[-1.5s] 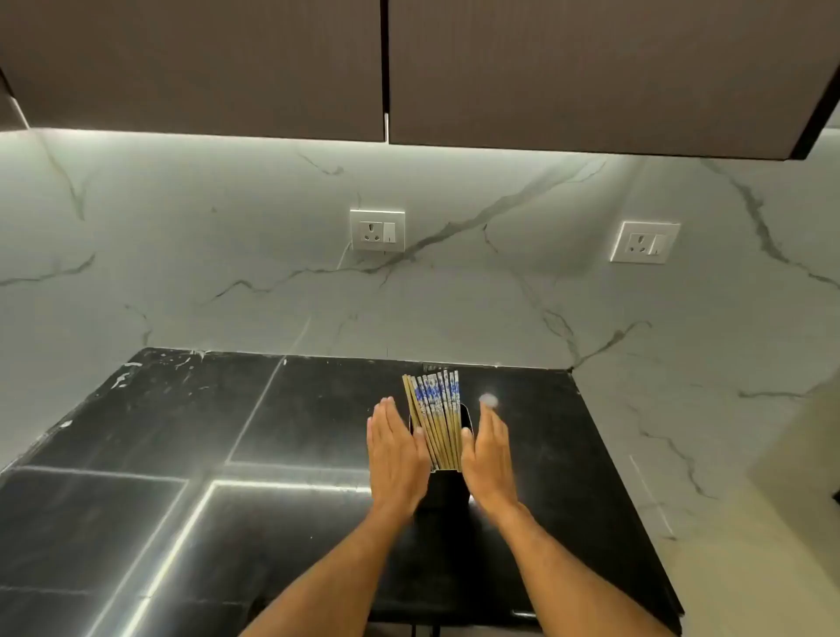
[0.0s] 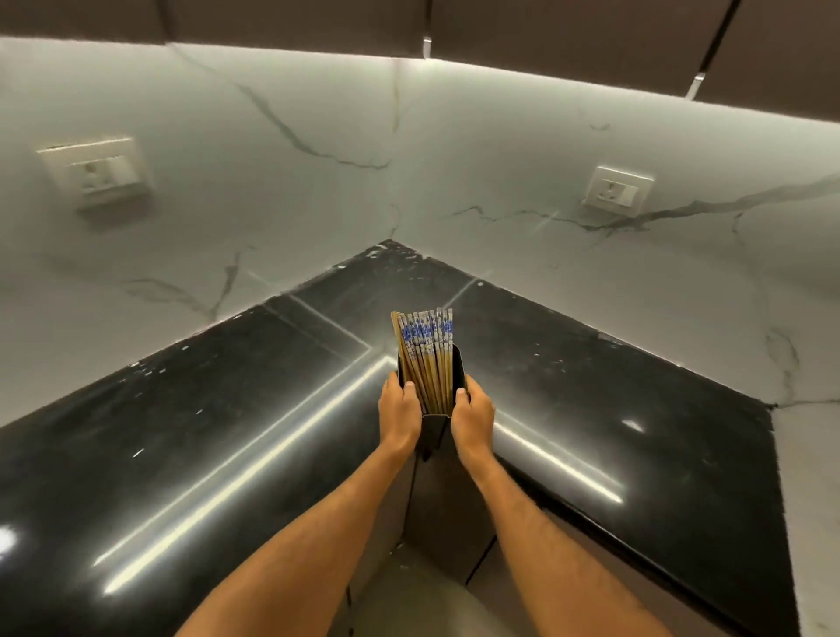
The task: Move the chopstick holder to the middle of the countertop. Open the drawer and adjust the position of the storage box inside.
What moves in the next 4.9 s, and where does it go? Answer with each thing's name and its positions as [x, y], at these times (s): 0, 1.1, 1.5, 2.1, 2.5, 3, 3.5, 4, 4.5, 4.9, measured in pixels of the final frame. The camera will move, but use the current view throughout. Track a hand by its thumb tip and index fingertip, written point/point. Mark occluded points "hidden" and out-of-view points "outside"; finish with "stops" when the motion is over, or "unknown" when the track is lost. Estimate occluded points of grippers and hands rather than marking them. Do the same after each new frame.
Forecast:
black chopstick holder: [432, 410] outside outside outside outside stops
right hand: [464, 387]/[446, 375] outside outside outside unknown

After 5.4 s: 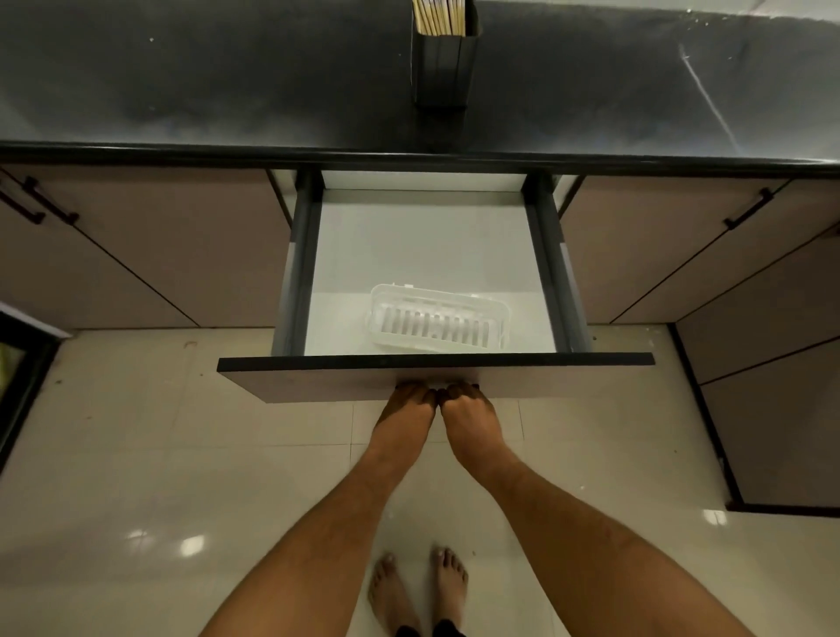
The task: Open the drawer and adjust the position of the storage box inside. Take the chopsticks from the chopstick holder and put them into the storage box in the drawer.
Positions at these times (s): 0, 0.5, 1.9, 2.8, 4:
brown kitchen drawer with white interior: [432, 313] [434, 319] [437, 331] stops
left hand: [437, 415]/[432, 391] [432, 421]/[430, 410] [371, 305]/[369, 306] [375, 294]/[371, 297] outside
right hand: [443, 412]/[438, 396] [468, 432]/[456, 421] [515, 326]/[508, 327] [504, 300]/[506, 298] outside

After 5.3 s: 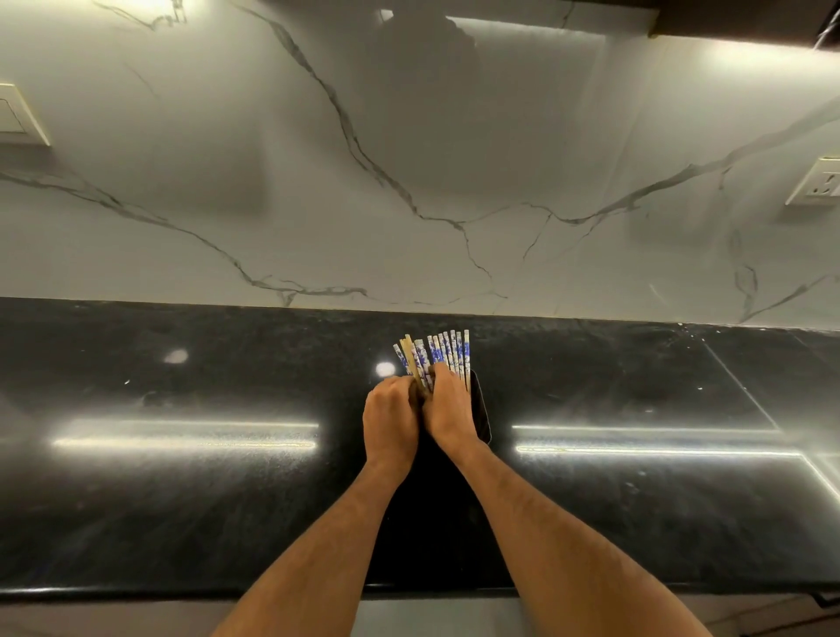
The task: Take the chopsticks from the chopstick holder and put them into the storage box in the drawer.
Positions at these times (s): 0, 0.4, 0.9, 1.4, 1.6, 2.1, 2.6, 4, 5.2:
bunch of wooden chopsticks with blue-white ends: [423, 374] [430, 370] [453, 366] [467, 318] [465, 337] [487, 396] [487, 424] [518, 426] [521, 382]
left hand: [415, 389]/[420, 400] [430, 382]/[428, 382] [448, 374]/[437, 359] [463, 349]/[473, 366] [460, 371]/[474, 385] [477, 413]/[495, 419] [489, 431]/[507, 436] [534, 440]/[543, 449] [391, 374]/[436, 376]
right hand: [424, 387]/[423, 381] [437, 384]/[433, 382] [449, 361]/[447, 355] [469, 303]/[459, 292] [473, 323]/[457, 318] [499, 356]/[487, 355] [524, 348]/[494, 328] [527, 389]/[511, 386] [529, 366]/[525, 352]

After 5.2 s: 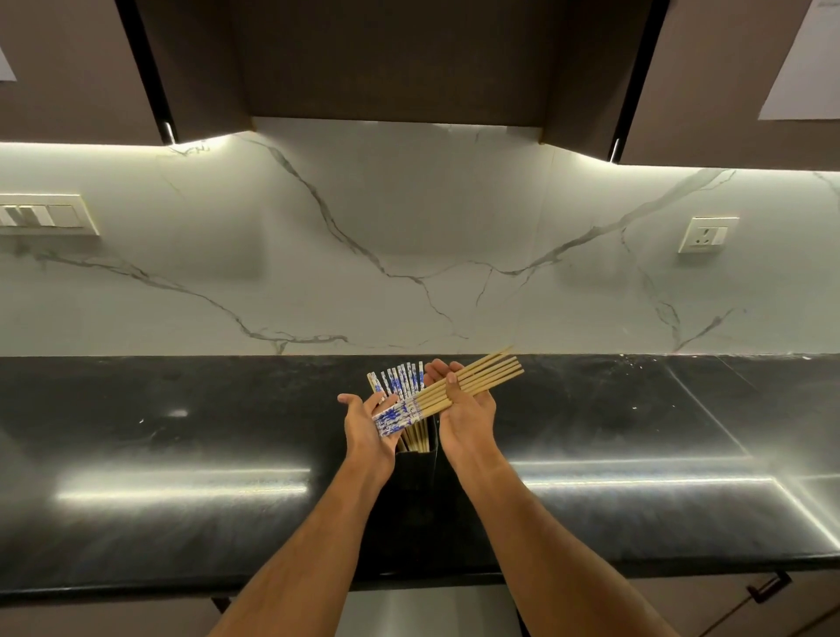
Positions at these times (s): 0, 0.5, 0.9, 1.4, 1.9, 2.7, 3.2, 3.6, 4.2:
bunch of wooden chopsticks with blue-white ends: [448, 393] [440, 392] [453, 422] [452, 443] [459, 492] [419, 625] [425, 613] [418, 621] outside
left hand: [349, 390]/[388, 394] [358, 388]/[387, 394] [419, 413]/[430, 365] [411, 452]/[414, 437] [398, 497]/[397, 494] outside/[361, 621] [375, 634]/[374, 615] outside/[377, 624] outside
right hand: [448, 378]/[448, 369] [439, 372]/[434, 365] [430, 420]/[425, 409] [440, 453]/[433, 443] [465, 510]/[455, 489] outside [546, 552]/[491, 578] [507, 575]/[517, 610] outside

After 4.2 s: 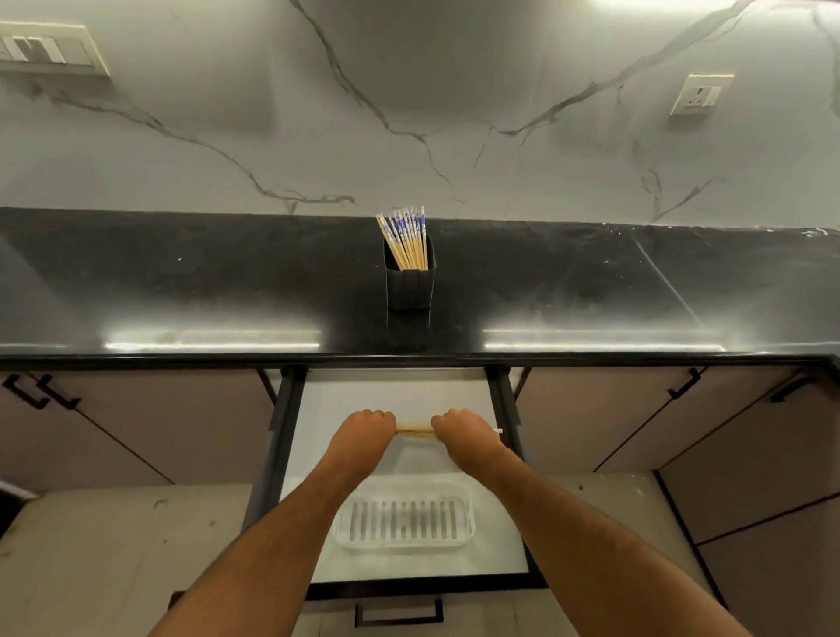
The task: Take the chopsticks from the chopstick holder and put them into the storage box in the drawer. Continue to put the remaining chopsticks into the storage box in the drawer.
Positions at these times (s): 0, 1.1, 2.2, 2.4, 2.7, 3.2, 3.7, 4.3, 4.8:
bunch of wooden chopsticks with blue-white ends: [423, 431] [401, 532] [403, 537] [403, 537] [403, 537] [403, 537] hidden hidden hidden
left hand: [374, 431]/[382, 429] [364, 525]/[374, 525] [346, 480]/[350, 469] [322, 503]/[328, 512] [328, 508]/[334, 522] [348, 450]/[343, 449] [390, 297]/[383, 289] [389, 237]/[389, 239] [388, 243]/[394, 238]
right hand: [451, 435]/[444, 431] [433, 524]/[422, 524] [471, 479]/[463, 475] [487, 491]/[475, 506] [482, 492]/[471, 510] [444, 451]/[455, 451] [417, 303]/[427, 293] [394, 235]/[393, 235] [392, 247]/[388, 247]

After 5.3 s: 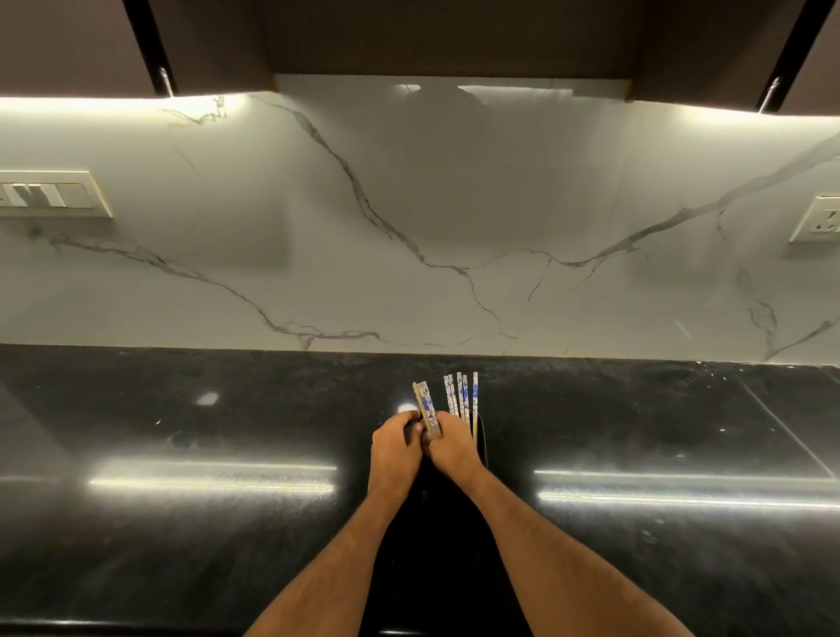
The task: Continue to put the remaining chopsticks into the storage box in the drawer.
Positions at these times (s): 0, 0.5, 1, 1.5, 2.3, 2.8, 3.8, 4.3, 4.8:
bunch of wooden chopsticks with blue-white ends: [432, 423] [456, 379] [461, 440] [452, 554] [464, 547] [467, 544] [438, 437] [436, 437] [443, 484]
left hand: [415, 428]/[423, 416] [455, 394]/[459, 387] [464, 451]/[480, 468] [459, 577]/[483, 589] [467, 567]/[492, 585] [464, 555]/[491, 576] [448, 459]/[473, 460] [446, 457]/[469, 455] [445, 506]/[465, 499]
right hand: [429, 431]/[420, 432] [459, 360]/[450, 348] [468, 406]/[451, 398] [471, 455]/[461, 455] [519, 386]/[509, 382] [543, 371]/[526, 370] [506, 467]/[511, 466] [466, 531]/[462, 520] [472, 558]/[460, 578]

